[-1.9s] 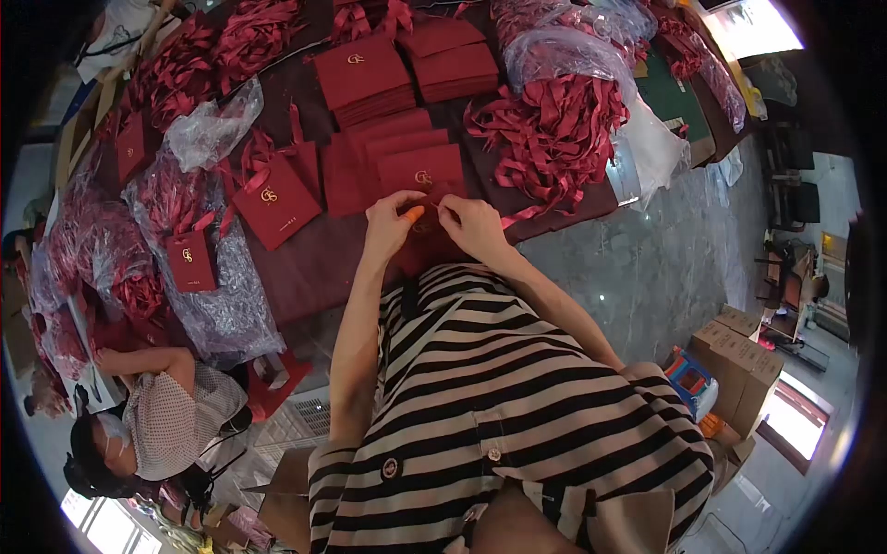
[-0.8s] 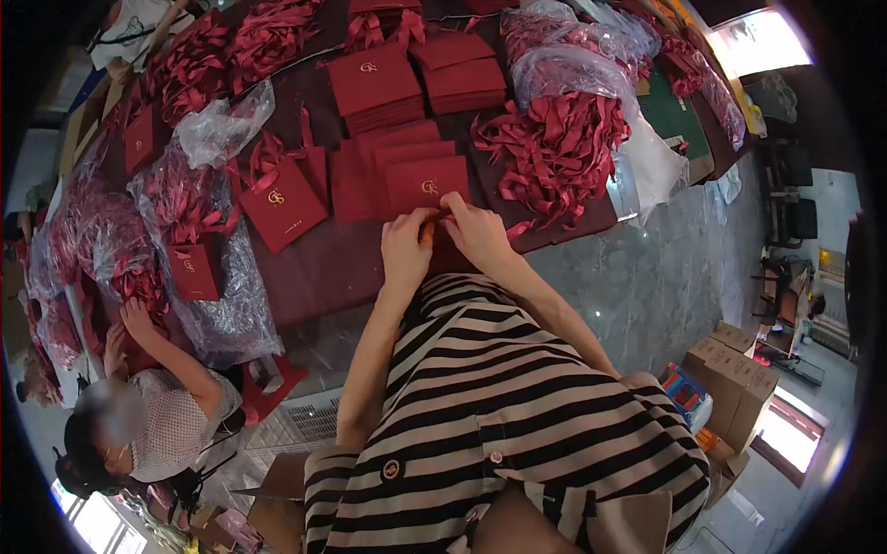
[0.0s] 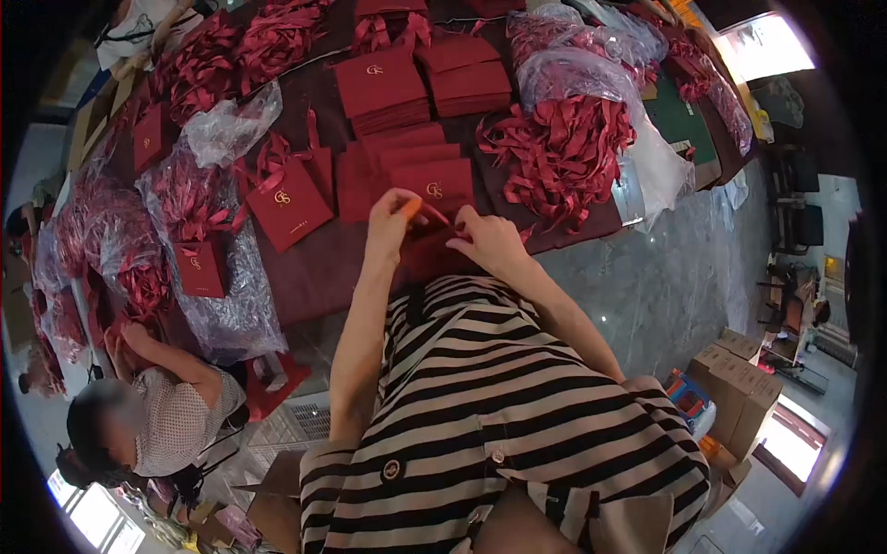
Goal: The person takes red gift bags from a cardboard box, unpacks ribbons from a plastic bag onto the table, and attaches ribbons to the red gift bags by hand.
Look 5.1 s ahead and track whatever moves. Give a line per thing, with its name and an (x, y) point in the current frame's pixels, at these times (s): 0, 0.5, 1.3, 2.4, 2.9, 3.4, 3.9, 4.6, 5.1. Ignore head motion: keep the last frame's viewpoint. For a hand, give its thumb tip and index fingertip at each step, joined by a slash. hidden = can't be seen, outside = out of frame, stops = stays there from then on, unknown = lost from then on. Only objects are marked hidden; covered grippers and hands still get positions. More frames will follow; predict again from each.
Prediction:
red gift bag with gold logo: (432, 252) (449, 248) (444, 243) (421, 261) (435, 255) (451, 254) (460, 256) (411, 244) (432, 242)
red satin ribbon: (438, 216) (466, 227) (474, 214) (434, 199) (442, 240) (465, 247) (471, 259) (413, 204) (424, 169)
left hand: (419, 205)/(423, 200) (426, 232)/(422, 213) (409, 238)/(414, 220) (407, 241)/(409, 221) (420, 242)/(417, 224) (433, 238)/(434, 227) (452, 261)/(444, 228) (405, 255)/(401, 195) (453, 222)/(440, 181)
right hand: (454, 241)/(460, 220) (507, 252)/(485, 247) (547, 219)/(531, 210) (424, 236)/(428, 233) (424, 200)/(433, 193) (442, 222)/(440, 218) (460, 240)/(464, 237) (552, 191)/(548, 177) (513, 219)/(514, 214)

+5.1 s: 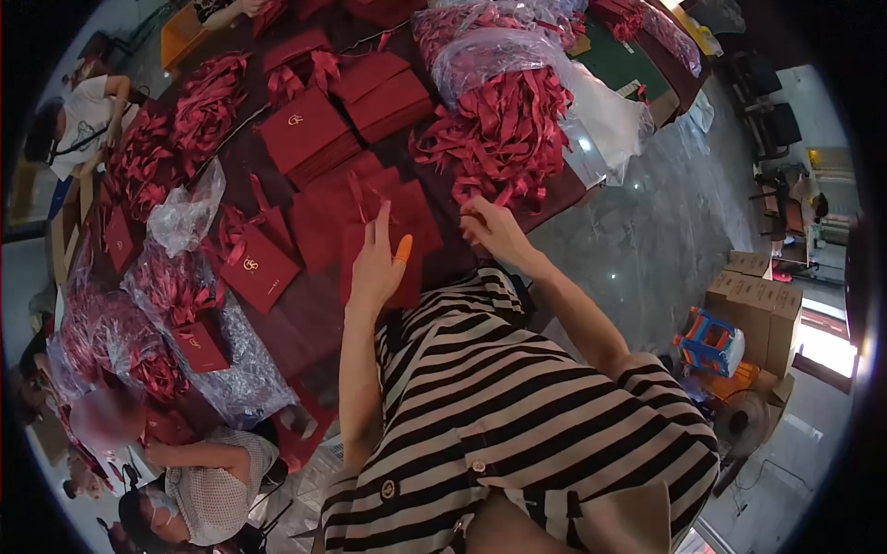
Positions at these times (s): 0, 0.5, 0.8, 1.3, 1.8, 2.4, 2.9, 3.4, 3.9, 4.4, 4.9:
red gift bag with gold logo: (391, 269) (383, 275) (385, 282) (389, 284) (398, 285) (387, 282) (395, 277) (399, 268) (389, 285) (389, 289) (405, 278)
red satin ribbon: (363, 202) (325, 238) (335, 240) (337, 246) (346, 253) (336, 248) (328, 245) (341, 248) stops
red satin ribbon: (468, 205) (464, 211) (460, 212) (462, 213) (463, 215) (375, 248) (421, 242) (410, 236) (379, 237) (381, 232) (408, 264)
left hand: (406, 244)/(382, 208) (367, 253)/(362, 239) (370, 254)/(371, 240) (372, 259)/(372, 241) (381, 267)/(384, 256) (350, 244)/(353, 241) (370, 266)/(359, 239) (368, 275)/(362, 253) (372, 277)/(364, 260) (374, 276)/(370, 255) (388, 274)/(379, 253)
right hand: (464, 222)/(464, 216) (392, 247)/(393, 240) (392, 246)/(393, 240) (392, 249)/(394, 242) (399, 259)/(397, 245) (412, 274)/(402, 246) (511, 246)/(470, 232) (475, 217)/(475, 228) (385, 271)/(390, 268) (383, 266)/(388, 263) (384, 241)/(384, 233)

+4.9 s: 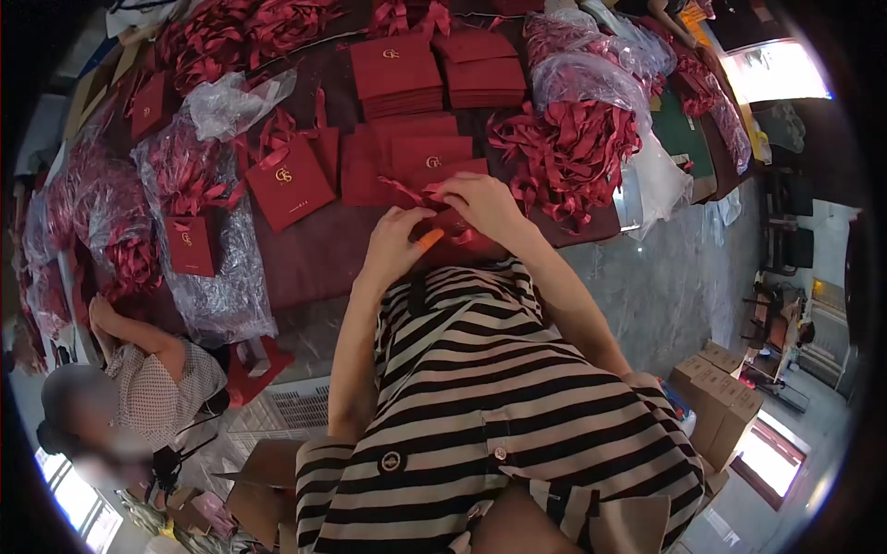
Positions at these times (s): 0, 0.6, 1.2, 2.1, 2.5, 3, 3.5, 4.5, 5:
red gift bag with gold logo: (452, 244) (471, 246) (464, 240) (294, 202) stops
red gift bag with gold logo: (462, 170) (462, 170) (462, 170) (462, 170) (471, 198) (451, 231) (453, 235) (438, 246) (441, 237)
red satin ribbon: (399, 188) (426, 189) (484, 186) hidden hidden hidden hidden hidden hidden
red satin ribbon: (457, 233) (487, 241) (493, 242) hidden hidden hidden hidden hidden hidden
red satin ribbon: hidden hidden hidden hidden (487, 201) (508, 194) (508, 191) (506, 199) (452, 220)
left hand: (434, 235)/(433, 212) (456, 236)/(461, 223) (449, 246)/(446, 216) (298, 214)/(250, 189) (459, 190)/(457, 159) (439, 204)/(435, 185) (435, 210)/(437, 194) (433, 217)/(430, 213) (403, 184)/(404, 163)
right hand: (444, 201)/(445, 194) (461, 214)/(464, 213) (481, 212)/(480, 212) (530, 219)/(525, 212) (485, 192)/(482, 197) (458, 204)/(460, 202) (450, 201)/(456, 195) (445, 230)/(452, 220) (456, 248)/(445, 201)

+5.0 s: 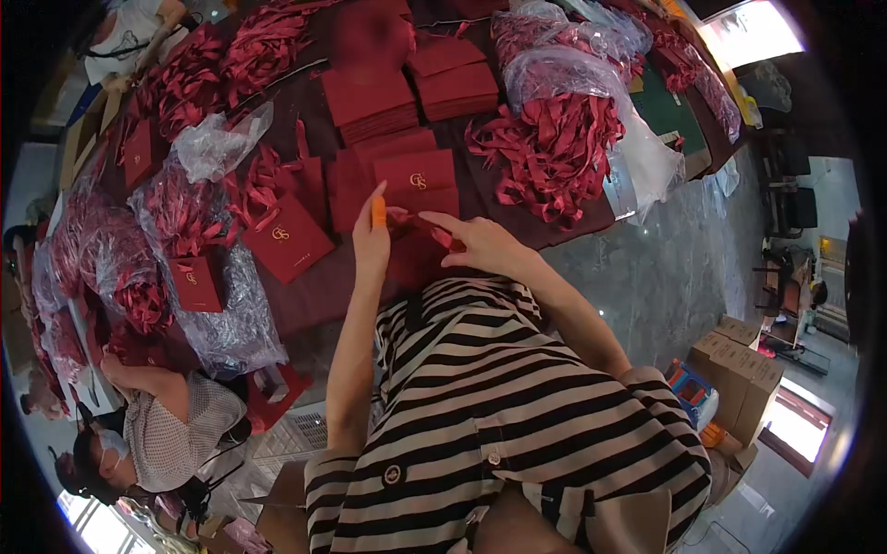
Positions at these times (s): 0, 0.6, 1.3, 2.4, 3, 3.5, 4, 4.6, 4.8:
red gift bag with gold logo: (420, 258) (437, 245) (425, 252) (414, 264) (433, 257) (453, 255) (452, 254) (430, 241) (359, 213)
red satin ribbon: (438, 234) (474, 225) (437, 222) (425, 216) (452, 244) (474, 251) (477, 263) (428, 221) (333, 175)
left hand: (386, 205)/(386, 185) (413, 241)/(400, 222) (402, 246)/(400, 227) (406, 247)/(409, 229) (420, 251)/(417, 233) (440, 248)/(425, 225) (443, 262)/(428, 222) (407, 264)/(405, 240) (372, 254)/(348, 199)
right hand: (446, 262)/(429, 217) (534, 253)/(495, 226) (458, 245)/(457, 251) (414, 243)/(420, 251) (416, 210)/(419, 198) (445, 235)/(444, 232) (459, 242)/(459, 246) (510, 165)/(502, 160) (504, 201)/(506, 189)

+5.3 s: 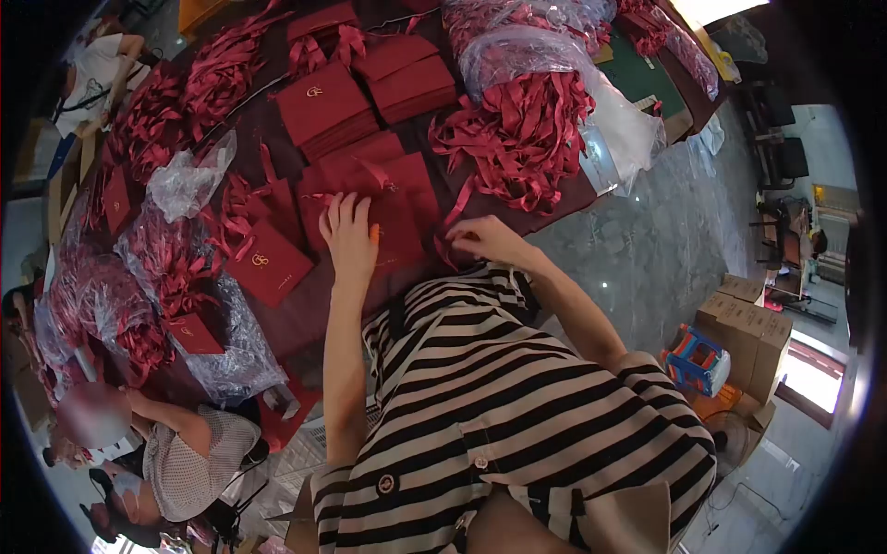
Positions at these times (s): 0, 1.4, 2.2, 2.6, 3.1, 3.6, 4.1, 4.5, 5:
red gift bag with gold logo: (384, 229) (387, 268) (380, 280) (385, 272) (396, 257) (400, 256) (382, 273) stops
red satin ribbon: (371, 173) (367, 200) hidden hidden hidden hidden hidden hidden hidden
red satin ribbon: (452, 222) (446, 202) (442, 205) (384, 227) (449, 227) (462, 208) (401, 214) stops
left hand: (374, 226)/(365, 197) (378, 244)/(383, 224) (386, 241)/(387, 237) (368, 224)/(371, 221) (377, 237)/(361, 216) (374, 257)/(369, 230) (373, 259)/(367, 240) stops
right hand: (459, 240)/(455, 234) (399, 234)/(407, 234) (396, 255)/(403, 242) (406, 255)/(402, 232) (506, 231)/(481, 228) (524, 180)/(512, 189) (392, 245)/(393, 242) (381, 249)/(387, 244) (381, 255)/(382, 247)

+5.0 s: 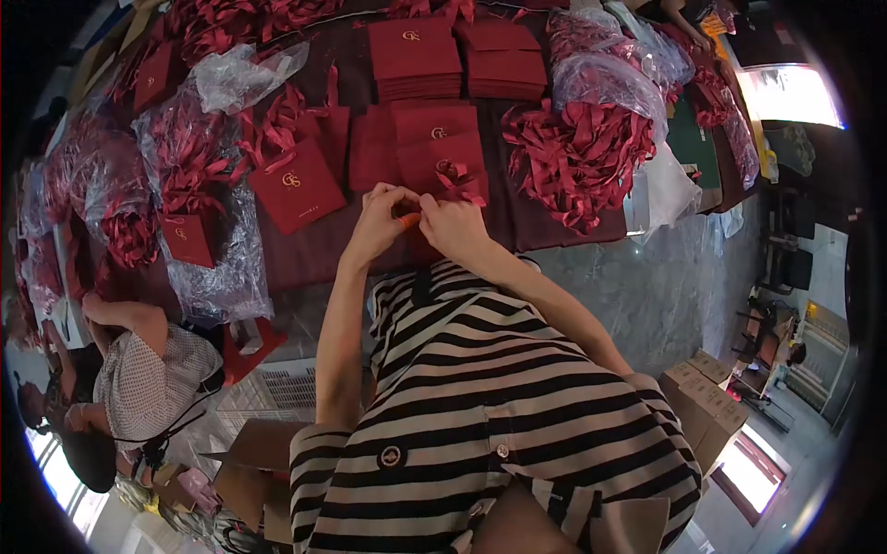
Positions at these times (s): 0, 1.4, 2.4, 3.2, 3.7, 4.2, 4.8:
red gift bag with gold logo: (419, 241) (457, 232) (305, 176) (295, 177) stops
red gift bag with gold logo: (432, 155) (432, 155) (432, 155) (464, 215) (457, 229) stops
red satin ribbon: (459, 183) (467, 216) hidden hidden hidden hidden hidden
red satin ribbon: hidden hidden hidden (529, 148) (513, 181) stops
left hand: (415, 217)/(415, 199) (453, 240)/(435, 200) (308, 191)/(263, 167) (443, 188)/(443, 174) (440, 196)/(444, 183) (443, 201)/(444, 187) (446, 202)/(444, 194)
right hand: (426, 217)/(430, 210) (470, 219)/(473, 215) (536, 194)/(537, 185) (540, 150)/(543, 143) (460, 196)/(470, 194) (456, 196)/(464, 193) (466, 209)/(469, 199)

